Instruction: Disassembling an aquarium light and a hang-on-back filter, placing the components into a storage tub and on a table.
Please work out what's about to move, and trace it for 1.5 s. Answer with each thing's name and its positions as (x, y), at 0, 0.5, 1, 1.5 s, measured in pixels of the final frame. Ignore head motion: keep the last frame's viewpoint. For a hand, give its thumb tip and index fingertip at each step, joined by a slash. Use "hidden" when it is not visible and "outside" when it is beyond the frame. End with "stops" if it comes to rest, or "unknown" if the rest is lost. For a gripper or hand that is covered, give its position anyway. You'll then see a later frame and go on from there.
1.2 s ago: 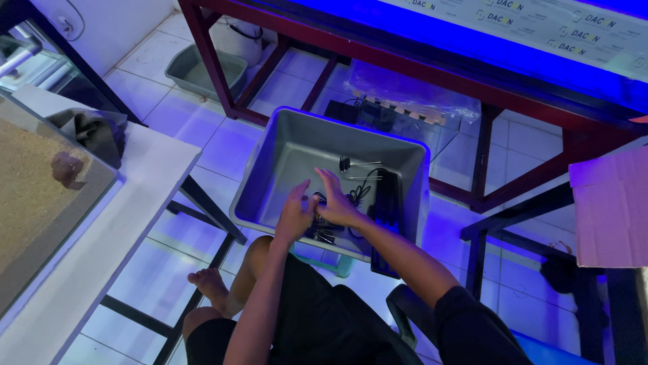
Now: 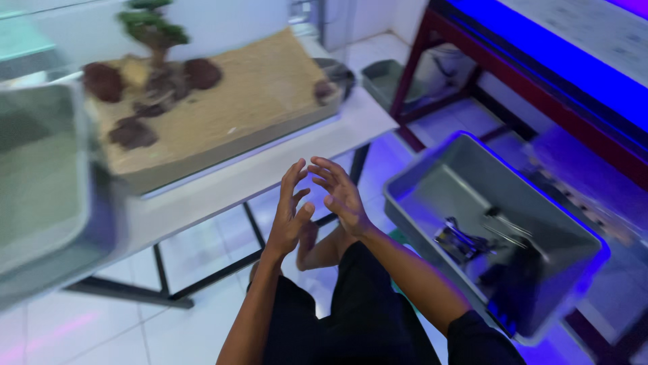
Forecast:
left hand: (316, 210)/(304, 167) (215, 259)/(198, 215) (193, 281)/(189, 233) (167, 331)/(179, 256)
right hand: (327, 205)/(319, 164) (235, 248)/(220, 202) (237, 269)/(213, 223) (258, 235)/(247, 210)

